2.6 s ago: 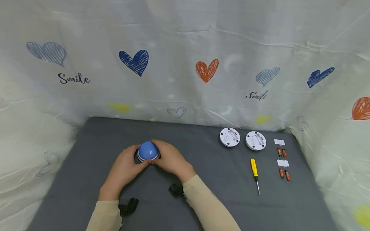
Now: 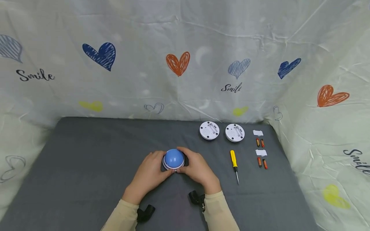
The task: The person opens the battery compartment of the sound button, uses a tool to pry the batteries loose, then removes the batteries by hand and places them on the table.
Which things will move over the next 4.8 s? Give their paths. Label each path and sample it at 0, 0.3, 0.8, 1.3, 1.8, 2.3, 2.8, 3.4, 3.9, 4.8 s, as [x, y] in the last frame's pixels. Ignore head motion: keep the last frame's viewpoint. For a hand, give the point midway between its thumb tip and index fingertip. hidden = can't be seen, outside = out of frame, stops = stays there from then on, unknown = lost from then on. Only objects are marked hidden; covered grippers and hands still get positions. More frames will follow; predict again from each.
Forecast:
white battery cover: hidden hidden hidden hidden hidden hidden [177, 156] [177, 156] [178, 159] [174, 165]
left hand: [161, 160] [161, 159] [162, 159] [161, 156] [161, 156] [159, 155] [158, 155] [158, 152] [157, 154] [160, 154]

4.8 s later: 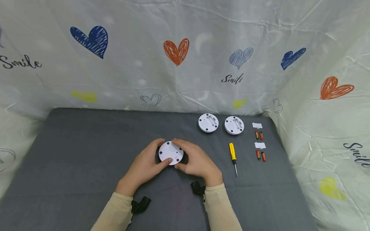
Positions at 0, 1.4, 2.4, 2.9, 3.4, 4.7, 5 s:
left hand: [158, 148] [160, 152] [159, 153] [159, 154] [160, 155] stops
right hand: [163, 152] [163, 153] [162, 153] [158, 154] [158, 158] [159, 158] [160, 159]

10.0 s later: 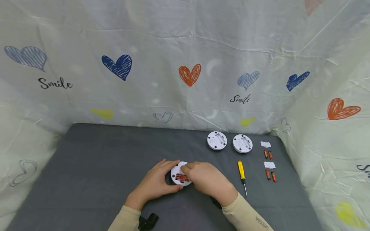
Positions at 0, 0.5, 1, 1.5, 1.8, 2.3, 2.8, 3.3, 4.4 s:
white battery cover: hidden hidden hidden hidden [194, 178] [192, 177] [190, 180] [227, 162] [276, 181]
right hand: [178, 171] [175, 174] [175, 174] [177, 178] [182, 178] [181, 180] [178, 181] [213, 167] [259, 181]

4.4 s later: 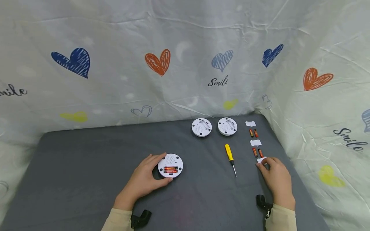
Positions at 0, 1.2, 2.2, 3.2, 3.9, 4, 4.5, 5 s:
yellow-handled screwdriver: [230, 157] [230, 157] [229, 156] [229, 153] [213, 152] [211, 152] [196, 156] [195, 158]
right hand: [247, 163] [247, 162] [216, 153] [216, 153] [196, 150] [193, 152] [180, 155] [180, 156]

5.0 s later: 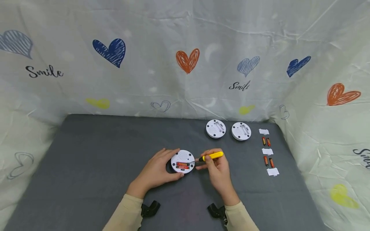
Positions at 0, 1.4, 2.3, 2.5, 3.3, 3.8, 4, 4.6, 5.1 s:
right hand: [194, 154] [189, 158] [188, 159] [188, 159] [194, 155] [197, 153] [197, 152] [198, 152] [200, 150]

